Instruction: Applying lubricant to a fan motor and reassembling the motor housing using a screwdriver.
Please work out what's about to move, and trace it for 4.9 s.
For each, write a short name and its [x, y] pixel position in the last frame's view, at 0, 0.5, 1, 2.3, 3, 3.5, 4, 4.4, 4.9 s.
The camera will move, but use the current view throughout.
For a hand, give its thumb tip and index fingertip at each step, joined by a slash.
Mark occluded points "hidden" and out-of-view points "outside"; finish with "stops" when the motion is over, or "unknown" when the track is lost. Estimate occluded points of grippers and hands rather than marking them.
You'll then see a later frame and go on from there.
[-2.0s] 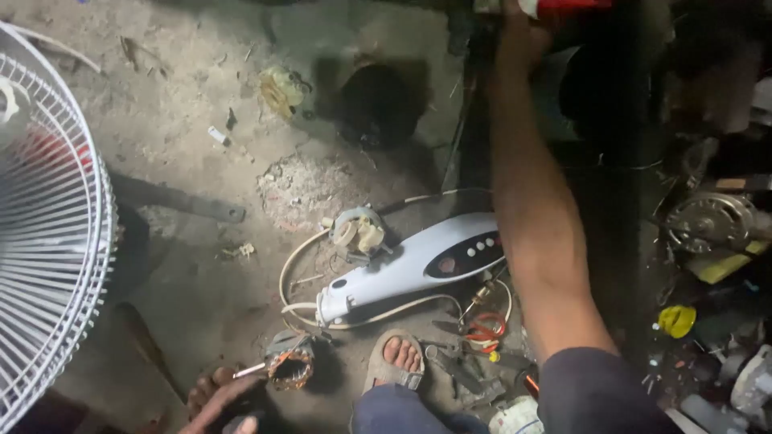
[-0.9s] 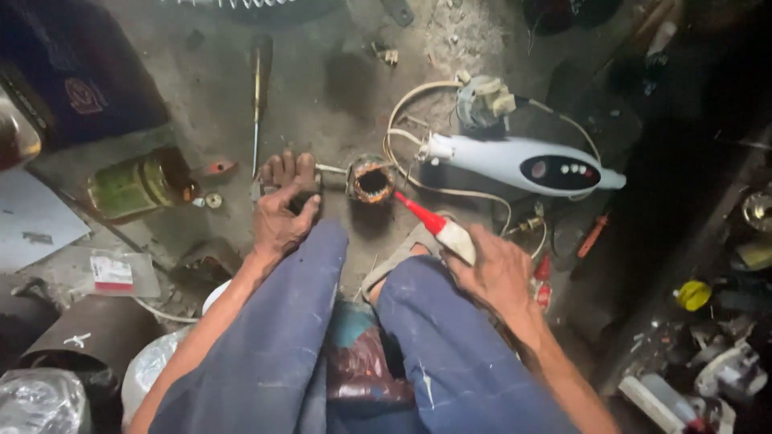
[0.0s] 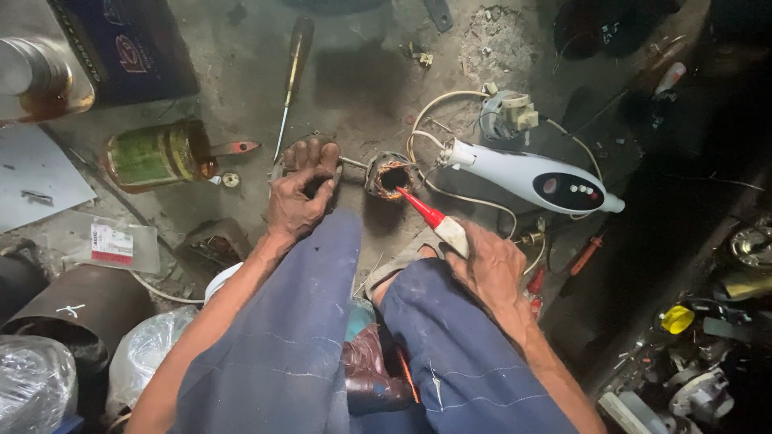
oil bottle with red nozzle: [452, 234] [452, 235] [448, 236] [480, 259] [574, 319] [559, 353] [647, 427] outside outside
motor rotor with steel shaft: [531, 239] [531, 239] [531, 239] [531, 239] [531, 239] [580, 267] [698, 336] outside [238, 111]
left hand: [330, 179]/[328, 180] [330, 179]/[327, 179] [328, 176]/[327, 176] [362, 215]/[371, 147] [427, 215]/[466, 202] [503, 258]/[497, 264] [653, 336]/[639, 306] outside [310, 190]/[346, 117]
right hand: [444, 257]/[457, 227] [442, 255]/[457, 226] [441, 258]/[454, 229] [455, 274]/[476, 252] [567, 312]/[586, 321] [557, 361]/[563, 356] [632, 426]/[661, 433] outside [732, 220]/[750, 180]

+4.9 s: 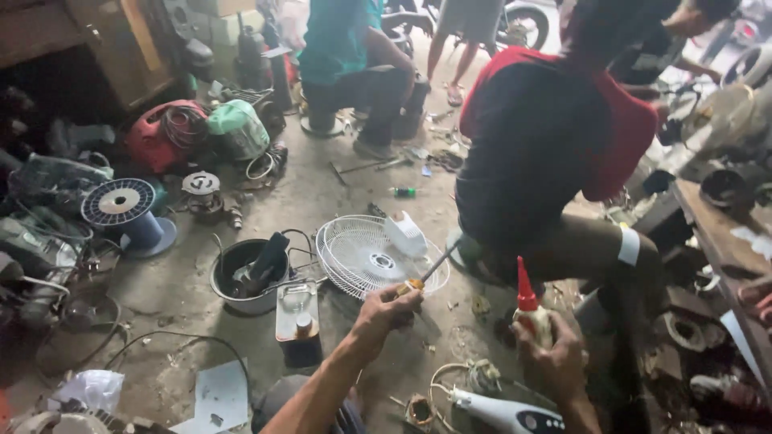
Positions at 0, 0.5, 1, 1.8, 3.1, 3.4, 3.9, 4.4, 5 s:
oil bottle with red nozzle: [532, 323] [517, 326] [538, 337] [500, 344] [482, 348] [499, 332] [489, 337] [487, 338] [507, 329]
motor rotor with steel shaft: [409, 289] [391, 275] [387, 275] [398, 315] [400, 325] [401, 321] [402, 321] [402, 322] [398, 328]
left hand: [416, 298]/[418, 298] [397, 278]/[398, 288] [395, 271]/[395, 282] [423, 335]/[398, 307] [425, 344]/[399, 312] [421, 340]/[398, 309] [426, 339]/[401, 309] [426, 339]/[400, 310] [421, 346]/[396, 316]
right hand: [520, 331]/[524, 325] [502, 336]/[513, 321] [517, 337]/[527, 337] [486, 360]/[500, 339] [495, 371]/[487, 338] [514, 360]/[505, 329] [506, 356]/[498, 328] [500, 358]/[497, 331] [515, 353]/[516, 327]

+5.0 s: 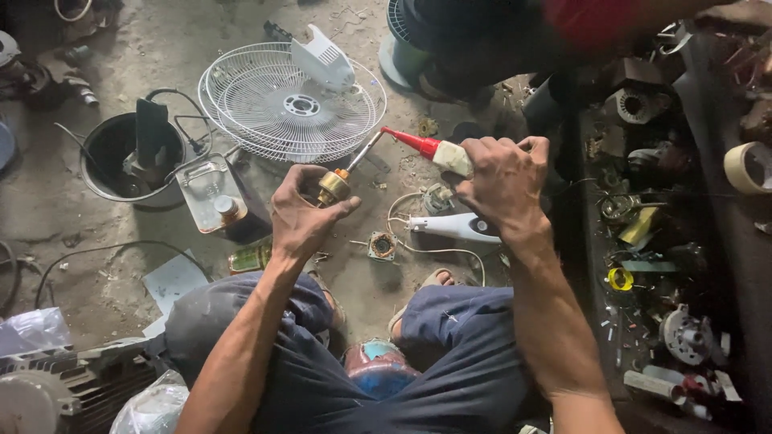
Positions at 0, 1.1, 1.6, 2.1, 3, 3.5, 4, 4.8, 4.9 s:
oil bottle with red nozzle: [451, 157] [633, 313] [624, 227] [632, 251] stops
motor stator housing with copper windings: [381, 246] [381, 246] [381, 246] [381, 246] [381, 246] [381, 246] [381, 246] [382, 263] [384, 267]
motor rotor with steel shaft: [334, 186] hidden hidden [239, 193] [377, 239] [380, 255] [423, 230] [397, 252] [400, 252]
right hand: [463, 180]/[463, 150] [625, 316]/[634, 322] [617, 227]/[632, 231] [582, 288]/[594, 274] [407, 310]/[420, 252] [379, 282]/[390, 244] [403, 245]/[423, 221] [390, 265]/[400, 243] [390, 267]/[401, 246]

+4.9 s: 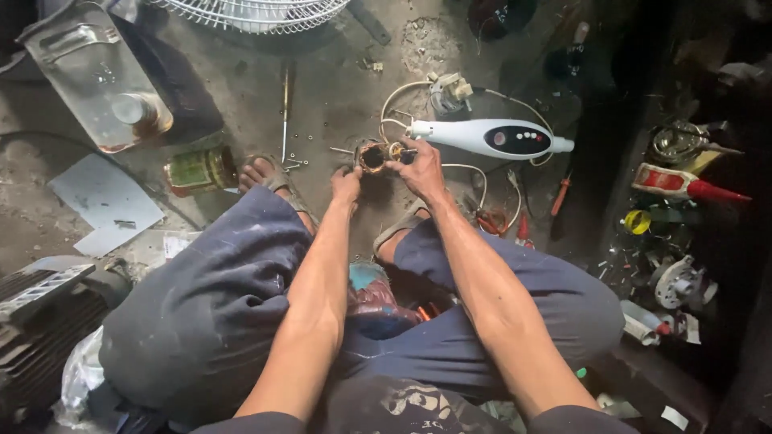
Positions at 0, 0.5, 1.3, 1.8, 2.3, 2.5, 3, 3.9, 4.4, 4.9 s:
motor stator housing with copper windings: [372, 157] [363, 151] [374, 153] [385, 150] [379, 153] [380, 142] [384, 140] [376, 165] [352, 161] [353, 169]
motor rotor with steel shaft: [397, 151] [377, 140] [389, 153] [410, 155] [386, 153] [392, 146] [396, 145] [393, 166] [368, 166] [369, 173]
left hand: [356, 167]/[342, 170] [354, 153]/[337, 151] [373, 159]/[349, 156] [391, 157]/[364, 146] [382, 165]/[360, 146] [382, 157]/[363, 137] [391, 156]/[367, 144] [377, 165]/[381, 160] [349, 147]/[364, 155] [355, 149]/[361, 154]
right hand: [383, 168]/[399, 142] [363, 151]/[377, 131] [376, 166]/[396, 141] [392, 167]/[403, 143] [381, 169]/[382, 146] [387, 163]/[385, 146] [394, 163]/[396, 137] [383, 183]/[393, 148] [368, 189]/[368, 162] [359, 194]/[365, 159]

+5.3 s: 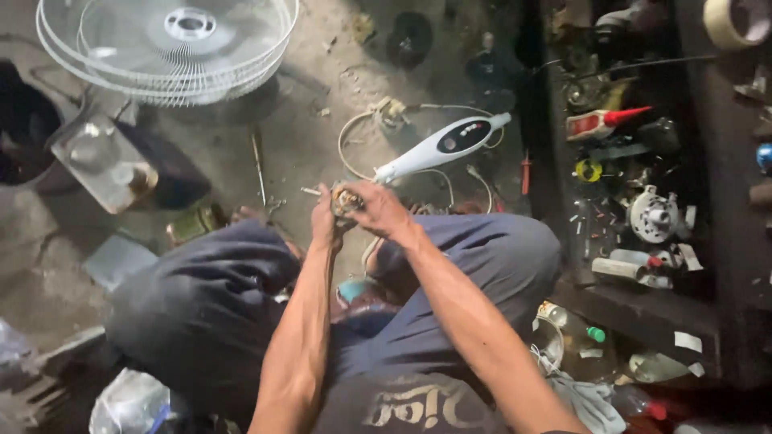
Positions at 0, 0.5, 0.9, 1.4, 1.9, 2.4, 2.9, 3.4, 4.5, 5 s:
motor stator housing with copper windings: [345, 203] [355, 192] [357, 189] [355, 195] [355, 196] [351, 194] [350, 197] [349, 201] [349, 198] [348, 191]
right hand: [348, 213]/[341, 182] [349, 207]/[344, 176] [353, 206]/[345, 176] [353, 207]/[344, 182] [355, 205]/[348, 186] [353, 209]/[347, 185] [358, 195]/[359, 193] [358, 199]/[357, 197] [360, 195]/[361, 194] [380, 183]/[379, 166]

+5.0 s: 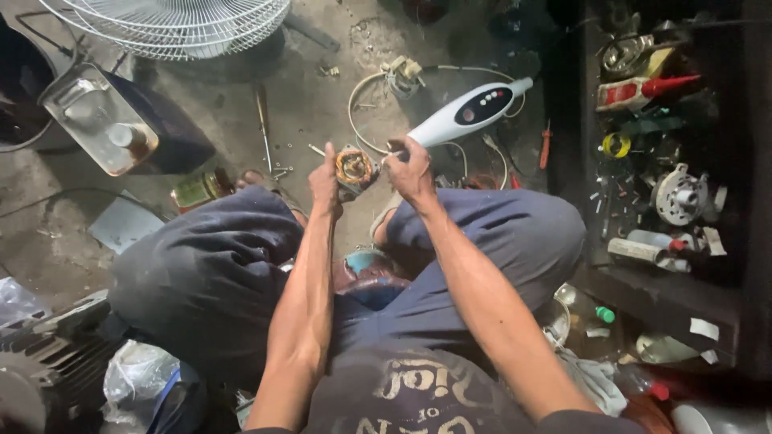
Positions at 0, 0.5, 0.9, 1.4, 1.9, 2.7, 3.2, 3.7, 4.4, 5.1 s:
motor stator housing with copper windings: [353, 168] [352, 207] [360, 175] [354, 144] [355, 133] [342, 122] [345, 141] stops
motor rotor with steel shaft: [355, 166] [353, 207] [360, 170] [361, 141] [363, 137] [354, 107] [357, 122] stops
motor end cover with plastic gearbox: [403, 75] [403, 75] [403, 75] [403, 75] [403, 75] [403, 75] [403, 75] [403, 75] [434, 56] [428, 96]
left hand: [331, 147]/[338, 165] [333, 180]/[343, 198] [345, 141]/[355, 172] [364, 145]/[351, 149] [367, 132]/[346, 131] [356, 143]/[336, 112] [353, 155]/[314, 119] [414, 174]/[421, 172] [361, 156]/[360, 153] [408, 127]/[412, 106]
right hand: [387, 162]/[387, 143] [374, 200]/[374, 185] [366, 162]/[364, 173] [367, 142]/[366, 151] [427, 171]/[418, 153] [414, 137]/[415, 116] [421, 142]/[422, 119] [475, 193]/[467, 175] [420, 106]/[440, 74] [486, 98]/[494, 77]

